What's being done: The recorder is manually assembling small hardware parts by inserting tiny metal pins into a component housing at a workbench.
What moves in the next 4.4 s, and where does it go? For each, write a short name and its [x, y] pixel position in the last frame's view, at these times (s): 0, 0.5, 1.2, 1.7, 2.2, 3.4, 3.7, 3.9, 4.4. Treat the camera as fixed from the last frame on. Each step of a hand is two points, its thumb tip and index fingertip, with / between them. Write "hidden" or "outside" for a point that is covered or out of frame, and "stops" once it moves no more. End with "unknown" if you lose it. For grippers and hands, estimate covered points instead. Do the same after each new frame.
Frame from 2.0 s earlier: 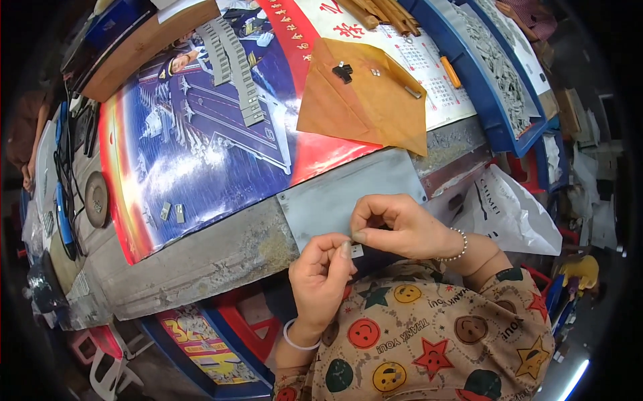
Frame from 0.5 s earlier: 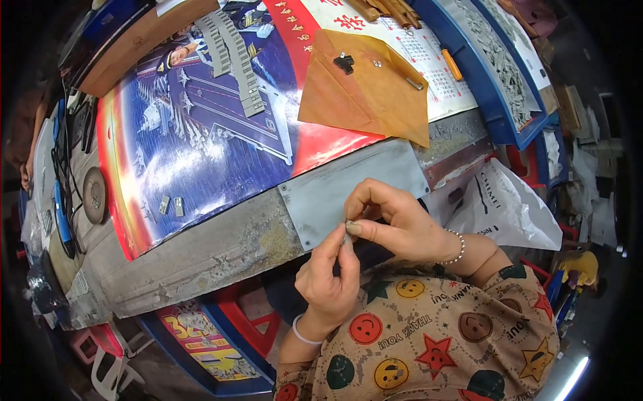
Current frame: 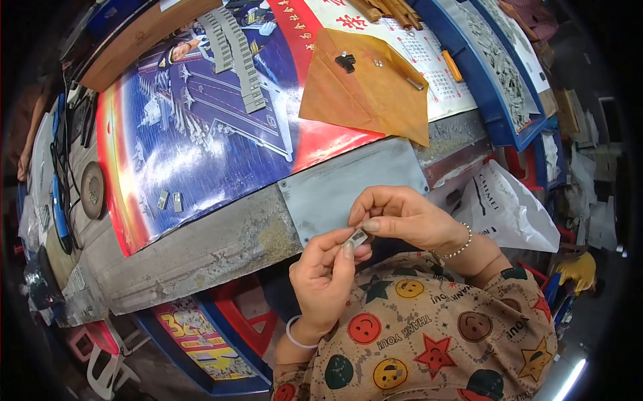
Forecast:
small grey metal housing: [358, 238] [361, 243] [359, 244] [359, 236] [217, 104] [224, 74] stops
left hand: [347, 246]/[350, 230] [355, 249]/[354, 236] [348, 248]/[348, 234] [352, 248]/[344, 230] [214, 118]/[209, 107] [202, 89]/[199, 86] [146, 168]/[144, 161] [147, 215]/[142, 207] [164, 201]/[157, 200]
right hand: [366, 228]/[357, 221] [366, 233]/[363, 222] [372, 249]/[363, 231] [373, 241]/[365, 225] [386, 187]/[390, 169] [387, 180]/[391, 174] [385, 177]/[391, 173] [386, 175]/[392, 171] [383, 172]/[388, 172]

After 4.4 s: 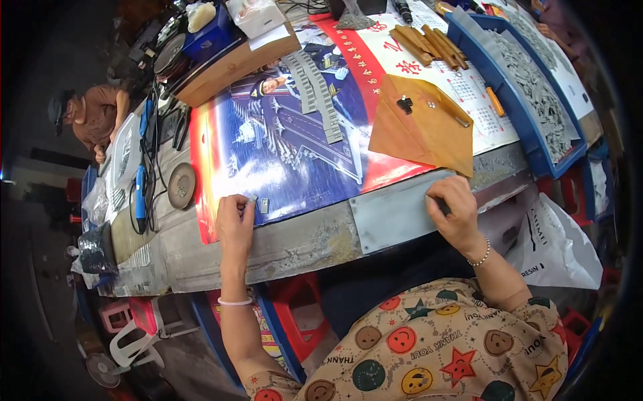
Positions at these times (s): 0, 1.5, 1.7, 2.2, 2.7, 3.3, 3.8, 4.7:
small grey metal housing: [251, 204] [396, 259] [394, 255] [403, 247] [400, 256] [418, 249] [419, 259] [402, 257]
left hand: [250, 203]/[244, 202] [384, 259]/[391, 265] [380, 255]/[389, 261] [383, 252]/[390, 249] [386, 259]/[391, 254] [413, 246]/[418, 245] [414, 252]/[419, 255] [392, 254]/[392, 242]
right hand: [433, 197]/[436, 196] [408, 274]/[394, 246] [404, 268]/[398, 248] [409, 258]/[402, 244] [437, 106]/[438, 101] [447, 92]/[443, 87] [444, 92]/[440, 87] [417, 237]/[403, 228]

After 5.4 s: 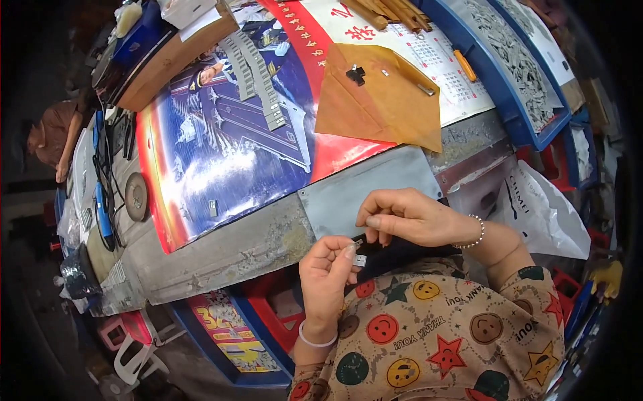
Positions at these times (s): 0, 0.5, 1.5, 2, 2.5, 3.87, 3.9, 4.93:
small grey metal housing: [359, 261] [378, 253] [353, 251] [348, 250] [360, 257] [364, 256] [364, 256] [361, 262]
left hand: [349, 247]/[352, 244] [366, 245]/[368, 242] [350, 254]/[333, 239] [349, 264]/[330, 254] [359, 268]/[340, 259] [357, 262]/[341, 243] stops
right hand: [370, 223]/[362, 227] [378, 237]/[382, 237] [368, 251]/[370, 243] [359, 251]/[362, 246] [364, 255]/[363, 248] [370, 252]/[361, 251] [369, 252]/[361, 251] [364, 262]/[358, 257]

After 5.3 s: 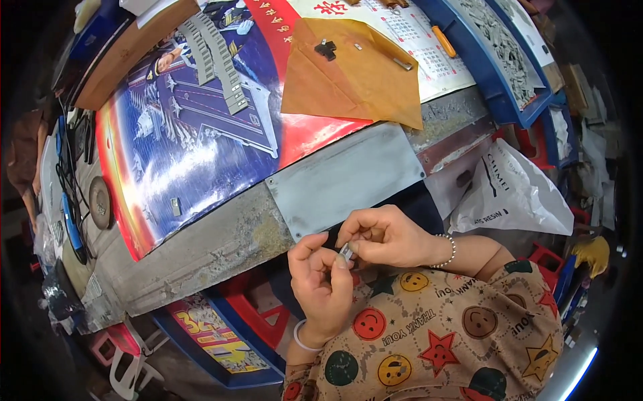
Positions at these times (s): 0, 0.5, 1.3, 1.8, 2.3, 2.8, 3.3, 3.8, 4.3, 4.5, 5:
small grey metal housing: [346, 252] [347, 250] [340, 243] [200, 110] [207, 89] [211, 80] [207, 85] stops
small grey metal housing: [176, 207] [176, 207] [176, 207] [176, 207] [176, 207] [176, 207] [176, 207] [185, 198] [221, 222] [333, 268] [346, 243]
left hand: [340, 258]/[318, 235] [335, 253]/[315, 229] [333, 254]/[324, 238] [204, 125]/[198, 116] [209, 102]/[202, 95] [209, 95]/[204, 92] [162, 195]/[155, 189] [188, 201]/[179, 204] [229, 221]/[219, 214] [319, 270]/[313, 231] [333, 247]/[333, 217]
right hand: [350, 247]/[340, 246] [359, 253]/[343, 241] [355, 246]/[342, 229] [382, 178]/[384, 164] [376, 185]/[378, 174] [374, 185]/[376, 179] [374, 181]/[373, 176] [368, 177]/[370, 177] [362, 208]/[357, 195] [345, 261]/[322, 245] [357, 238]/[354, 236]

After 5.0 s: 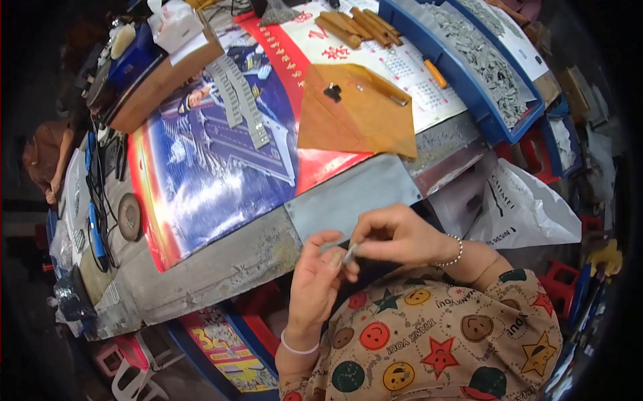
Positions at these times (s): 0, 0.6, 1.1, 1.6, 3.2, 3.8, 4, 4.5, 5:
small grey metal housing: [350, 254] [348, 256] [348, 260] [353, 265] [361, 264] [363, 267] [384, 255] [387, 249] [384, 255]
left hand: [339, 259]/[340, 235] [343, 265]/[327, 239] [344, 266]/[334, 245] [350, 269]/[343, 251] [359, 269]/[356, 255] [360, 272]/[359, 256] [375, 263]/[376, 245] [378, 259]/[379, 247] [377, 260]/[380, 249]
right hand: [359, 251]/[357, 249] [355, 249]/[353, 255] [390, 149]/[386, 135] [364, 92]/[355, 85] [378, 115]/[375, 110] [377, 131]/[373, 126] [390, 122]/[385, 116] [391, 107]/[384, 101] [397, 132]/[386, 123]

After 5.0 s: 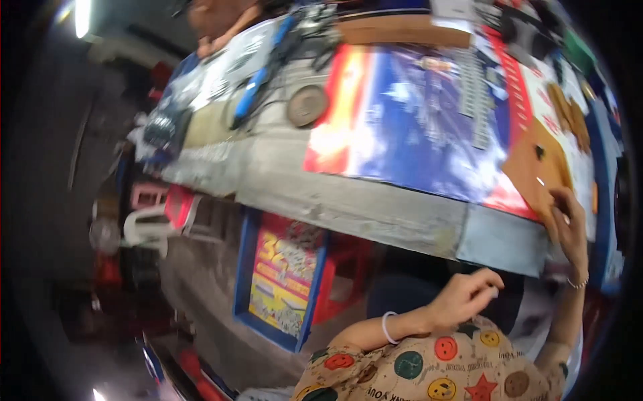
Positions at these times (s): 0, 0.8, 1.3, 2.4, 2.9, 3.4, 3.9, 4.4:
small grey metal housing: [494, 292] [481, 268] [476, 267] [478, 266] [476, 269] [469, 264] [488, 281] [478, 277]
left hand: [489, 291]/[496, 285] [480, 263]/[481, 259] [477, 257]/[476, 258] [473, 261]/[475, 245] [468, 269]/[476, 243] [465, 269]/[469, 246] [483, 282]/[491, 261] [469, 279]/[472, 253]
right hand: [553, 209]/[550, 197] [500, 260]/[496, 248] [497, 256]/[488, 257] [491, 259]/[489, 266] [488, 270]/[491, 269] [484, 262]/[488, 258] [492, 275]/[493, 272] [489, 273]/[481, 274]

